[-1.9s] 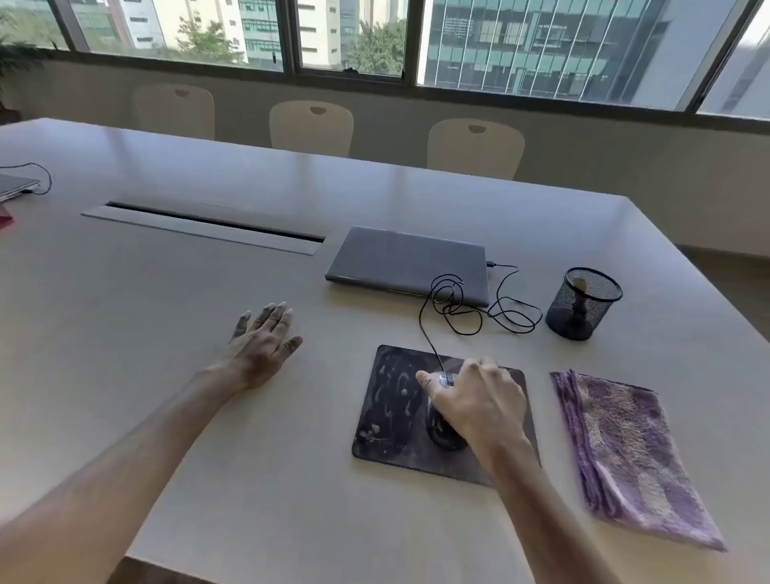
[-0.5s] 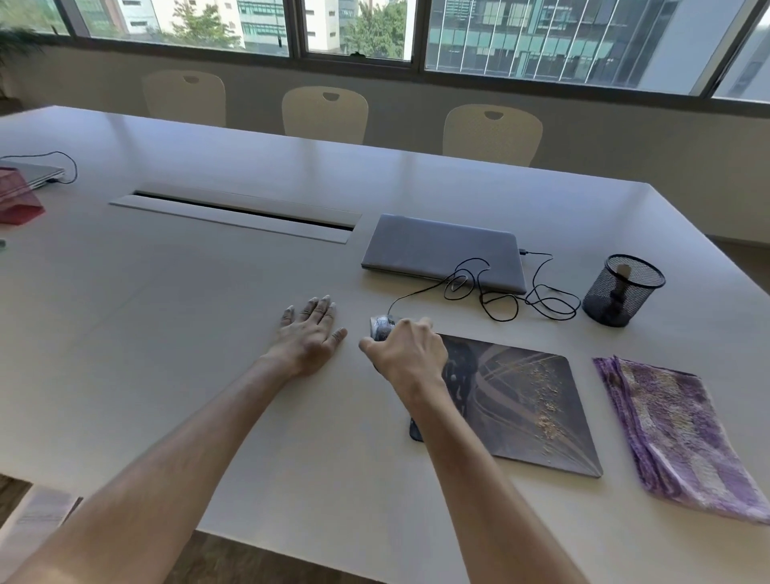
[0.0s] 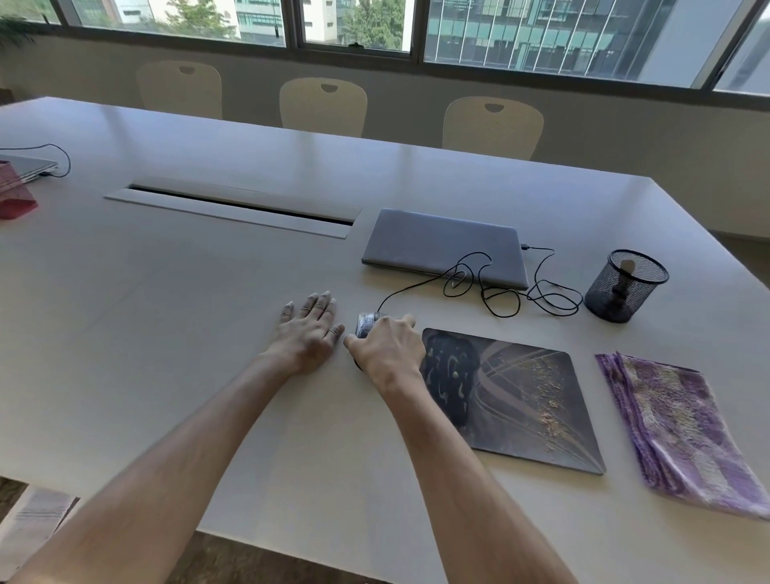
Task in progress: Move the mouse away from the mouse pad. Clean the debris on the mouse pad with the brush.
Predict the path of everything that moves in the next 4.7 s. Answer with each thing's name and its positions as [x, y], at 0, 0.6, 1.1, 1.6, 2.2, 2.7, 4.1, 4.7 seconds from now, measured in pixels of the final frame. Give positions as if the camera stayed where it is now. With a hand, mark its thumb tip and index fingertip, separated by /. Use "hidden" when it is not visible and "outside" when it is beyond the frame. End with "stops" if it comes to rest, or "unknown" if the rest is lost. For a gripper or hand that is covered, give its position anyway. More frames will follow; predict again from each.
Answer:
small wooden-handled brush: [623, 283] [623, 283] [623, 283] [623, 283] [624, 273] [626, 265] [583, 333] [565, 341]
left hand: [338, 323]/[330, 296] [337, 322]/[331, 297] [345, 300]/[338, 279] [524, 316]/[520, 285] [524, 334]/[522, 308] [521, 334]/[522, 307] [514, 347]/[526, 333] [507, 342]/[524, 335]
right hand: [350, 331]/[383, 332] [347, 319]/[396, 321] [488, 311]/[518, 303] [628, 295]/[639, 281] [624, 270]/[626, 263] [631, 256]/[622, 261] [575, 319]/[593, 337] [567, 340]/[558, 343]

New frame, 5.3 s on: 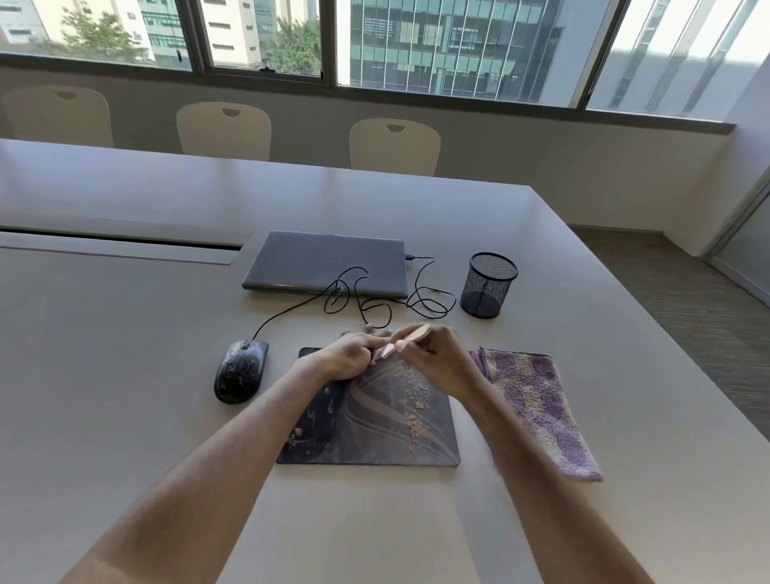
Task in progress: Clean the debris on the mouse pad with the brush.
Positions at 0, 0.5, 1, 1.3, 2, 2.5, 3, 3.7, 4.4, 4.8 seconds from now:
small wooden-handled brush: [404, 342] [405, 345] [436, 345] [430, 337] [416, 362] [430, 360] [450, 347] [420, 361] [430, 347] [424, 373]
left hand: [366, 354]/[396, 355] [367, 355]/[395, 343] [378, 353]/[397, 337] [392, 373]/[392, 333] [389, 391]/[387, 342] stops
right hand: [401, 347]/[387, 351] [399, 346]/[397, 359] [431, 331]/[439, 357] [425, 340]/[419, 342] [415, 367]/[411, 373] [428, 356]/[420, 361] [446, 344]/[444, 362] [417, 363]/[423, 383] [425, 343]/[426, 357] [420, 367]/[418, 384]

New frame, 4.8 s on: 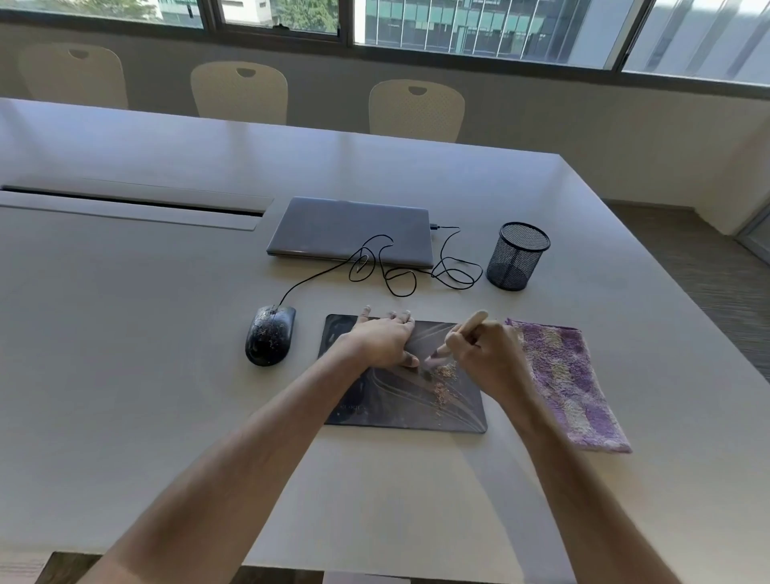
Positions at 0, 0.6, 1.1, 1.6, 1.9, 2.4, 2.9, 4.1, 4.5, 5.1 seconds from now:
small wooden-handled brush: [455, 341] [445, 359] [457, 354] [467, 354] [484, 340] [460, 354] [454, 354] [456, 344] [468, 336] [462, 346]
left hand: [416, 359]/[412, 313] [394, 334]/[413, 312] [402, 335]/[412, 313] [420, 348]/[413, 313] stops
right hand: [450, 335]/[447, 352] [444, 359]/[438, 374] [458, 342]/[451, 362] [461, 348]/[451, 369] [475, 338]/[475, 366] [455, 347]/[463, 372] [448, 356]/[453, 385] [450, 356]/[447, 340] [464, 347]/[457, 330] [472, 358]/[456, 341]

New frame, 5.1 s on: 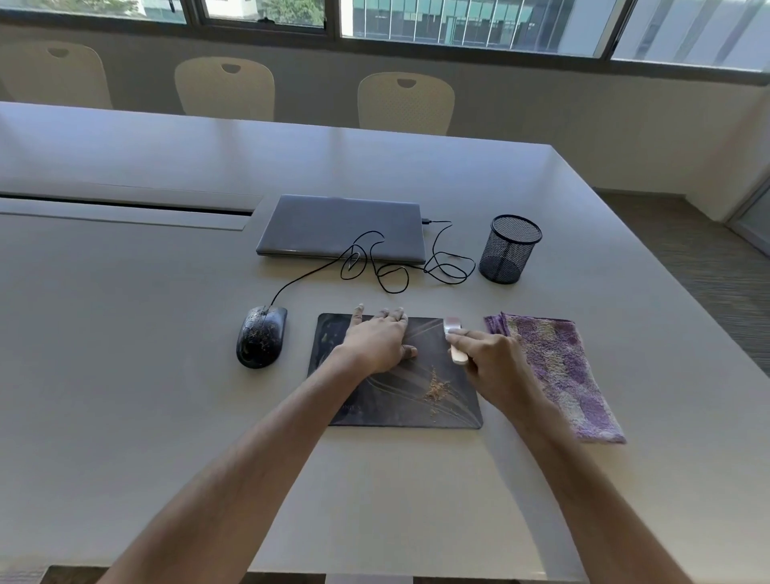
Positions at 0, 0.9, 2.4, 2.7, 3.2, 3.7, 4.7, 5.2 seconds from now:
small wooden-handled brush: [456, 342] [463, 330] [404, 374] [467, 370] [469, 374] [451, 373] [478, 397] [461, 360]
right hand: [466, 354]/[449, 337] [461, 338]/[452, 331] [403, 362]/[401, 360] [467, 358]/[467, 362] [465, 369]/[462, 374] [445, 377]/[437, 377] [473, 400]/[465, 399] [454, 370]/[448, 370]

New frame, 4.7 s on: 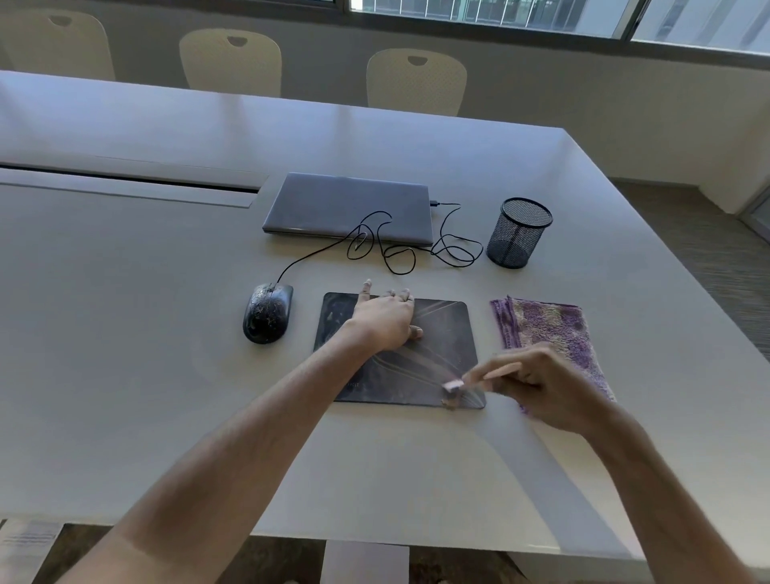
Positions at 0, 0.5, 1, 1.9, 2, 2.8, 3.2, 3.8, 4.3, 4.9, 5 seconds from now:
small wooden-handled brush: [482, 377] [466, 340] [503, 342] [508, 387] [495, 388] [509, 382] [491, 347] [482, 340] [489, 330] [506, 346] [489, 360]
left hand: [418, 326]/[410, 292] [418, 326]/[409, 291] [443, 330]/[449, 298] [445, 343]/[457, 315] stops
right hand: [477, 379]/[469, 378] [459, 350]/[453, 350] [493, 343]/[489, 343] [500, 387]/[490, 388] [488, 389]/[478, 390] [501, 379]/[501, 389] [479, 346]/[480, 358] [471, 335]/[472, 349] [481, 323]/[478, 335] [494, 335]/[487, 350] [476, 347]/[472, 364]

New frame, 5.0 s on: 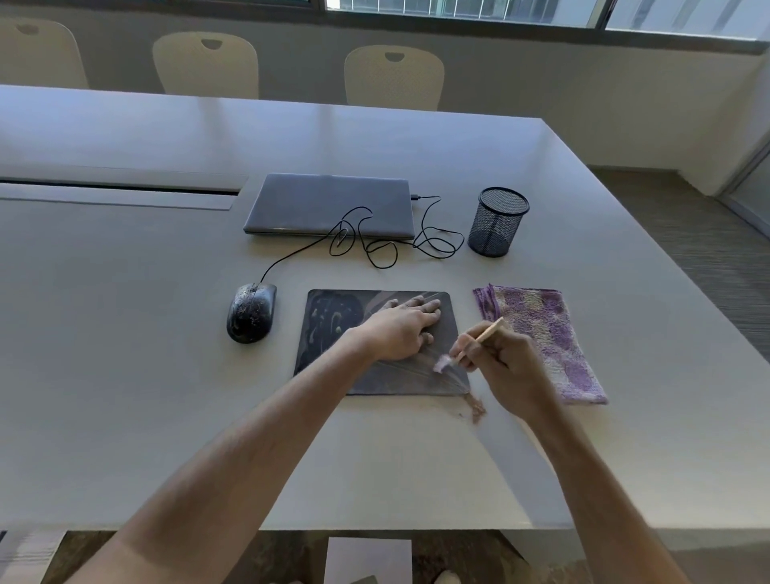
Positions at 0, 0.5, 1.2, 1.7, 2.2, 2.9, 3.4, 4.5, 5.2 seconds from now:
small wooden-handled brush: [470, 346] [485, 353] [473, 319] [403, 286] [388, 274] [391, 289] [375, 352] [404, 322] [414, 295]
left hand: [429, 334]/[440, 305] [429, 333]/[440, 305] [401, 300]/[425, 284] [352, 302]/[360, 283] [337, 304]/[361, 294] [337, 304]/[357, 303] [339, 304]/[356, 298] [373, 309]/[369, 294] [388, 305]/[378, 301]
right hand: [458, 334]/[455, 350] [480, 346]/[472, 358] [472, 310]/[460, 315] [399, 284]/[388, 285] [389, 272]/[386, 291] [392, 282]/[395, 313] [373, 334]/[394, 356] [412, 312]/[406, 322] [407, 294]/[406, 303]

